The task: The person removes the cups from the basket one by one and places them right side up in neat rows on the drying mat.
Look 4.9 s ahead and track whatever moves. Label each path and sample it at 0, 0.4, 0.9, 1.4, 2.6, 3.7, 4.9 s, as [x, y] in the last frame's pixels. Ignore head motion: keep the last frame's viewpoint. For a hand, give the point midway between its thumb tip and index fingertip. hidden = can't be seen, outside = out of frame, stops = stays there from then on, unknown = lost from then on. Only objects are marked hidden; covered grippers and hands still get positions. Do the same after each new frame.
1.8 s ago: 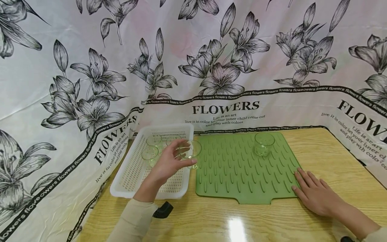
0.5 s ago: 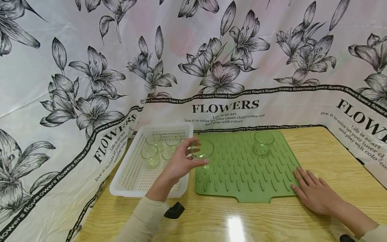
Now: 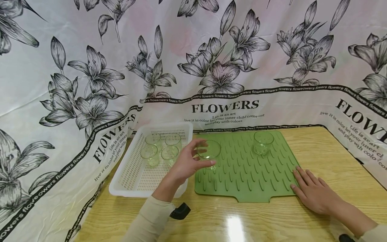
clear green glass cup: [209, 154] [216, 154] [222, 155] [227, 155] [246, 156] [266, 164] [273, 165]
left hand: [214, 150] [220, 149] [227, 150] [232, 150] [250, 151] [272, 158] [278, 159]

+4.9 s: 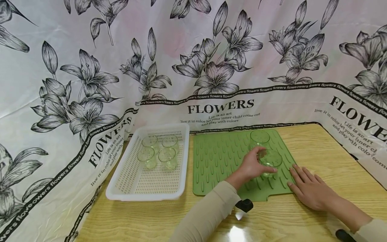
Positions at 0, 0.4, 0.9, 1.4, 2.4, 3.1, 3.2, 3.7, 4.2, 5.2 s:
left hand: [274, 157] [274, 156] [275, 156] [274, 157] [269, 155] [258, 155] [257, 155] [251, 155] [240, 153] [199, 146]

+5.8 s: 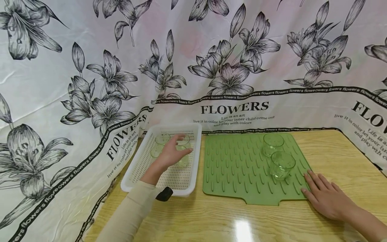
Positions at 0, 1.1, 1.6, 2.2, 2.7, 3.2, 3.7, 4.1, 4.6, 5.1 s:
clear green glass cup: [181, 159] [181, 159] [180, 157] [179, 157] [180, 157] [180, 156] [180, 156] [181, 154] [182, 152] [182, 148]
left hand: [192, 141] [182, 145] [183, 150] [183, 152] [184, 153] [185, 154] [185, 152] [185, 150] [186, 147] [188, 144]

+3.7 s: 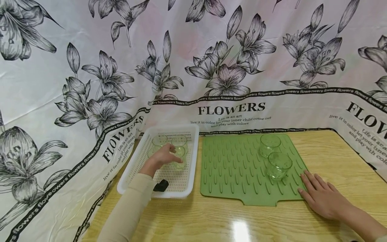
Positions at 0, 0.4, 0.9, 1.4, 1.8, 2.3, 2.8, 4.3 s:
clear green glass cup: [178, 157] [179, 155] [179, 153] [180, 150] [180, 148] [182, 144] [189, 141] [209, 136]
left hand: [182, 154] [183, 151] [184, 148] [185, 145] [186, 144] [188, 139] [194, 136] [212, 132]

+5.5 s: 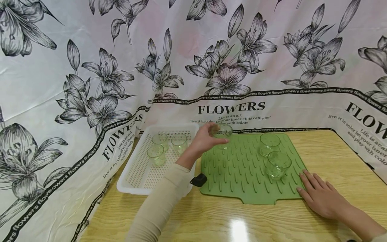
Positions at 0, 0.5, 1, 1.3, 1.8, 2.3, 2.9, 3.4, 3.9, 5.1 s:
clear green glass cup: [222, 136] [225, 137] [230, 137] [233, 138] [238, 140] [241, 144] [242, 148] stops
left hand: [226, 132] [228, 132] [234, 133] [237, 133] [243, 137] [246, 140] [246, 143] [246, 145] [247, 144] [244, 141]

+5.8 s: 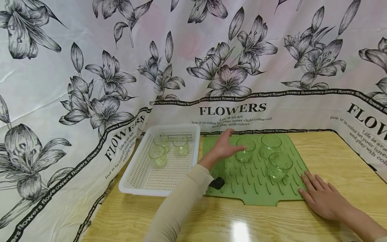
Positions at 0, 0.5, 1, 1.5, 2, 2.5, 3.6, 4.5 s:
left hand: [242, 137] [239, 138] [229, 137] [209, 134] [190, 131] [185, 134] [184, 139] [185, 142]

